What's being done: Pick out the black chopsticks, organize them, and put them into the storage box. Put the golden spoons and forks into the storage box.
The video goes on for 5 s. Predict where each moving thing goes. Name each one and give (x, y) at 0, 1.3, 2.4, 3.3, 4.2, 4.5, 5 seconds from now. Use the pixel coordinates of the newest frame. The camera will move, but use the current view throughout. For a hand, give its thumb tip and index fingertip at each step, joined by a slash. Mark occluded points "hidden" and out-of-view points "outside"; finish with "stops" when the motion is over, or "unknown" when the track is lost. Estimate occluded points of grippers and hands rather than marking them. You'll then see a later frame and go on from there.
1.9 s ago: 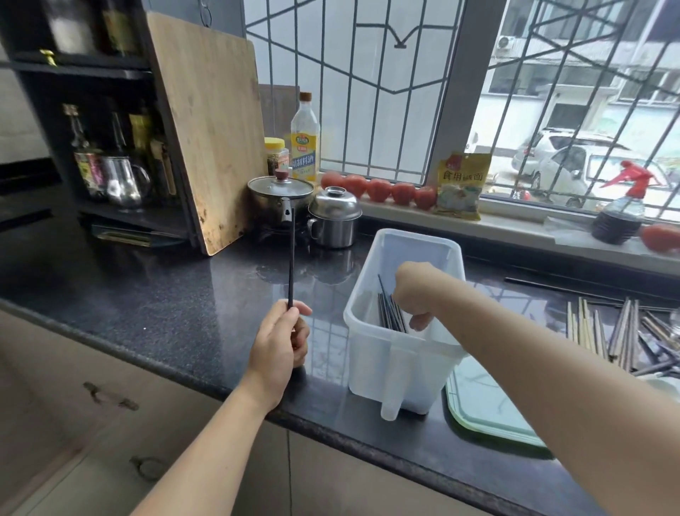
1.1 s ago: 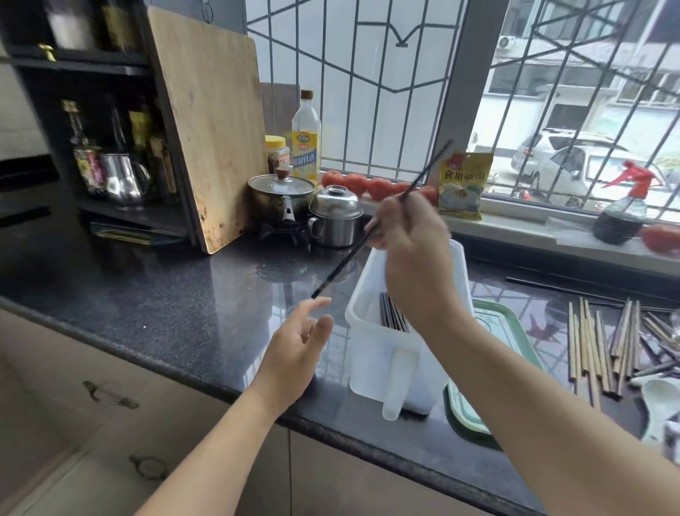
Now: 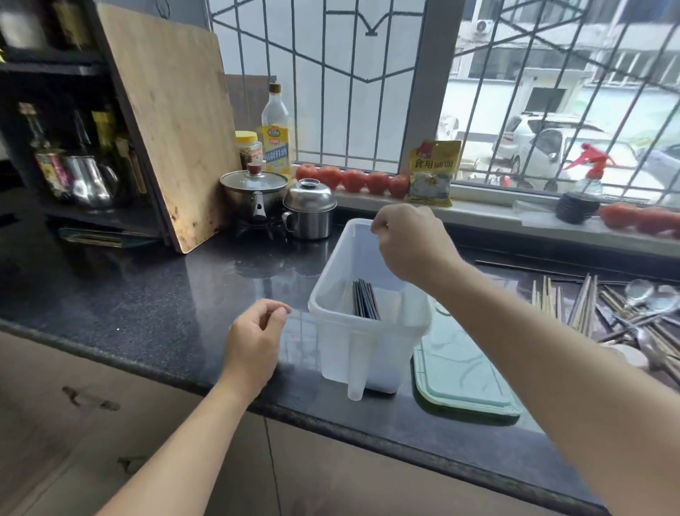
golden flower-shaped spoon: hidden outside (642, 374) (560, 335) (572, 342) (589, 350) (456, 224)
left hand: (279, 307)/(289, 312) (583, 369)/(596, 360) (633, 365)/(639, 387) (577, 363)/(587, 376) (583, 372)/(590, 385) (597, 384)/(605, 398) (442, 251)/(461, 271)
right hand: (387, 226)/(375, 229) outside outside/(675, 394) outside outside outside outside/(665, 199)

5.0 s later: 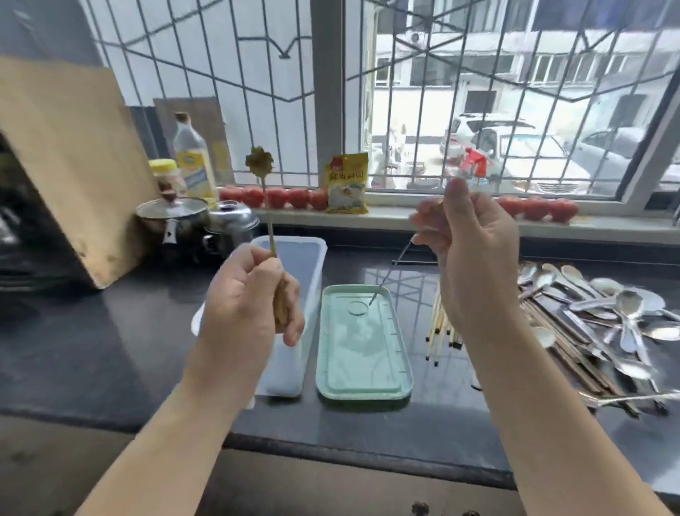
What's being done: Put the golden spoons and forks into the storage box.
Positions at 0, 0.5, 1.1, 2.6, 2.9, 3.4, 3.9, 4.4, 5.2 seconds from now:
golden flower-shaped spoon: (272, 240) (159, 274) (202, 261) (278, 318) stops
golden long-handled spoon: (398, 261) (269, 286) (291, 320) stops
small metal fork: (651, 376) (651, 376) (651, 376) (651, 376) (651, 376) (651, 376) (641, 373) outside (465, 351)
left hand: (275, 264)/(281, 279) (152, 295)/(156, 310) (193, 275)/(199, 289) (213, 280)/(237, 266) (367, 327)/(393, 329) (494, 351)/(497, 352) (489, 340)/(488, 333) (497, 345)/(497, 335) (453, 314)/(466, 325)
right hand: (452, 180)/(434, 203) (276, 249)/(271, 239) (306, 294)/(305, 287) (288, 238)/(286, 249) (441, 323)/(427, 317) (571, 395)/(545, 375) (646, 350)/(665, 355) outside (485, 360)/(473, 357)

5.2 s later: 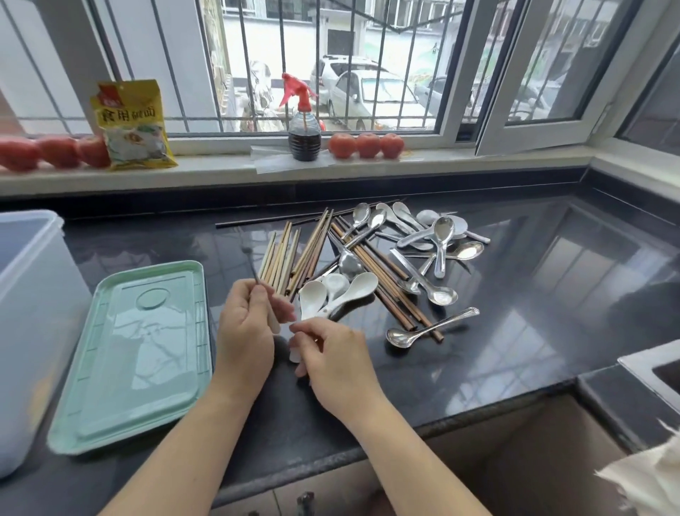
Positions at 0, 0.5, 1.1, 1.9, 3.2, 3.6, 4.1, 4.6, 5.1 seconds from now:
small metal fork: (285, 322) (234, 267) (236, 270) (37, 206) outside hidden outside outside outside
small metal fork: hidden hidden (306, 278) (208, 173) outside stops
left hand: (257, 285)/(274, 295) (242, 284)/(255, 284) (246, 282)/(259, 283) (144, 236)/(158, 231) outside outside outside outside outside
right hand: (299, 331)/(288, 330) (334, 268)/(323, 267) (330, 267)/(330, 277) (266, 155)/(265, 141) outside outside outside outside outside

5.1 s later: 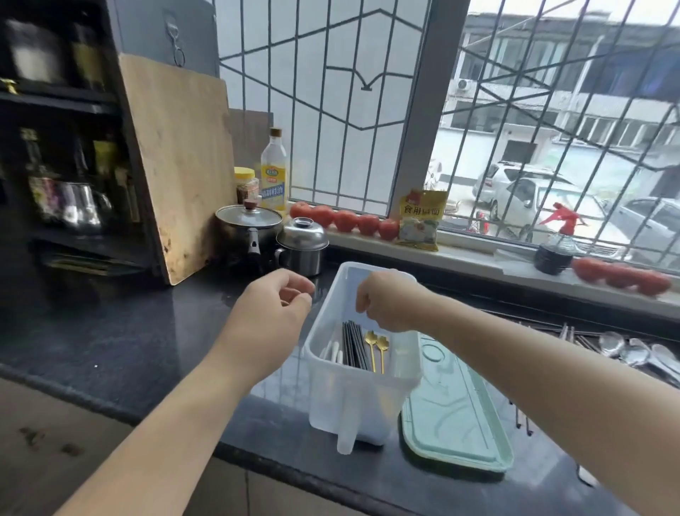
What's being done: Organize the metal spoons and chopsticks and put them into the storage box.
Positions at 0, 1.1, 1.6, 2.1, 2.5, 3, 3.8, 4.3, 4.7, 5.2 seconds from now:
metal spoon: hidden outside outside outside outside outside (574, 404) (580, 405) (558, 384) (571, 405)
metal spoon: outside outside outside outside outside outside outside outside (573, 389) (569, 400)
left hand: (304, 290)/(316, 287) (553, 468)/(565, 443) (570, 481)/(588, 456) (579, 484)/(596, 457) (570, 473)/(585, 451) (627, 435)/(635, 412) (567, 356)/(579, 373) (564, 358)/(585, 360) (526, 339)/(564, 347) (561, 353)/(577, 351)
right hand: (383, 307)/(367, 313) outside outside outside/(651, 480) outside outside outside outside (593, 396)/(607, 419) outside/(668, 406)

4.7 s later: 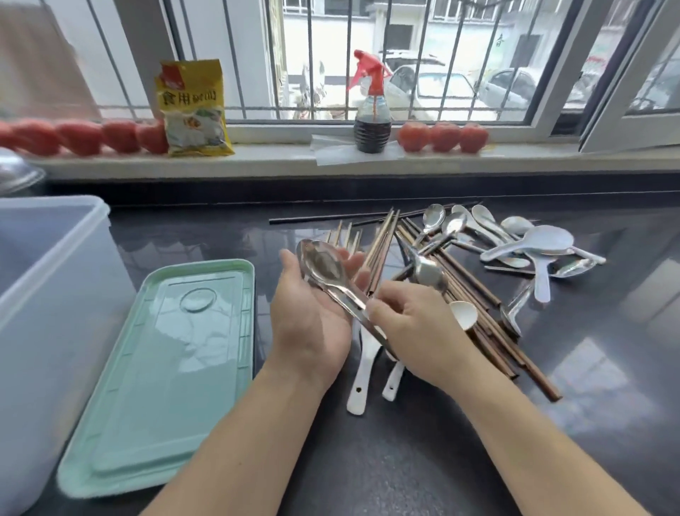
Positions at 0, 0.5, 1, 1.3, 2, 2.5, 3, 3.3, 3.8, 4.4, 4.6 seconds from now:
metal spoon: (335, 298) (349, 321) (346, 327) (354, 332) (364, 330) (355, 340) (353, 329) (357, 336) (353, 356) (381, 349) (383, 354)
metal spoon: (348, 300) (347, 315) (344, 321) (352, 325) (356, 333) (368, 337) (420, 286) (407, 324) (364, 325) (396, 343) (398, 345)
metal spoon: (547, 272) (547, 272) (553, 275) (557, 274) (606, 247) (443, 295) (490, 298) (461, 311) (440, 326) stops
left hand: (288, 249)/(341, 246) (335, 256)/(352, 247) (339, 260)/(355, 262) (354, 266)/(370, 263) (366, 261)/(386, 262) (383, 268)/(385, 265) (362, 264)/(392, 273) (371, 270)/(403, 278) (369, 266)/(392, 275) (388, 293)/(398, 298) (389, 299)/(395, 296)
right hand: (374, 300)/(383, 327) (467, 243)/(453, 284) (578, 272)/(562, 277) (594, 264)/(609, 266) (668, 215)/(657, 208) (391, 236)/(397, 237) (448, 222)/(450, 233) (405, 249)/(419, 261) (375, 266)/(378, 274) (382, 265)/(393, 286) (381, 270)/(378, 276)

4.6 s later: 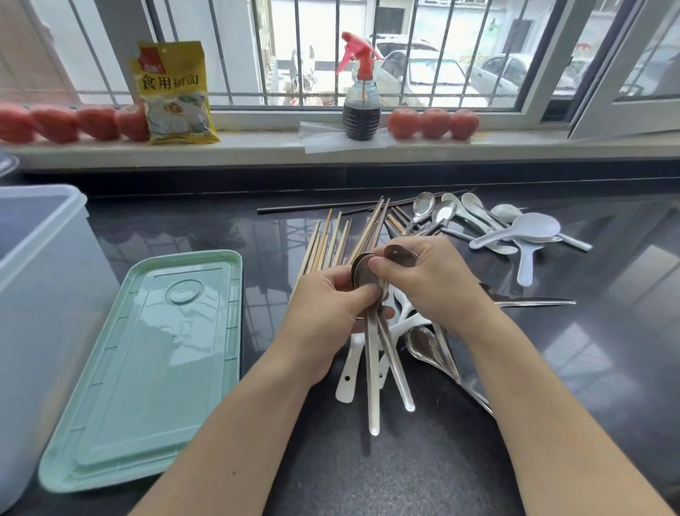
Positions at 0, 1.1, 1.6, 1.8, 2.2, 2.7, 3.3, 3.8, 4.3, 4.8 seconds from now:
metal spoon: (372, 343) (392, 341) (379, 323) (358, 301) (344, 291) (362, 325) (365, 328) (376, 325) (342, 319) (323, 320)
metal spoon: (387, 334) (398, 328) (385, 316) (362, 297) (349, 289) (368, 318) (372, 325) (385, 322) (347, 314) (327, 316)
metal spoon: (431, 317) (402, 323) (388, 311) (367, 294) (353, 287) (373, 313) (378, 321) (388, 318) (351, 311) (329, 311)
metal spoon: (517, 302) (517, 302) (517, 302) (517, 302) (517, 302) (518, 302) (368, 308) (375, 310) (339, 305) (314, 302)
left hand: (377, 288)/(383, 285) (371, 279)/(387, 280) (359, 264)/(375, 265) (333, 252)/(348, 249) (315, 248)/(335, 240) (351, 267)/(364, 264) (359, 262)/(373, 266) (376, 269)/(391, 261) (339, 269)/(357, 261) (312, 270)/(319, 263)
right hand: (370, 259)/(366, 266) (384, 224)/(351, 247) (451, 198)/(390, 231) (372, 239)/(371, 276) (348, 286)/(349, 316) (510, 302)/(504, 301) (365, 280)/(376, 291) (373, 286)/(390, 298) (419, 262)/(430, 288) (449, 212)/(447, 217)

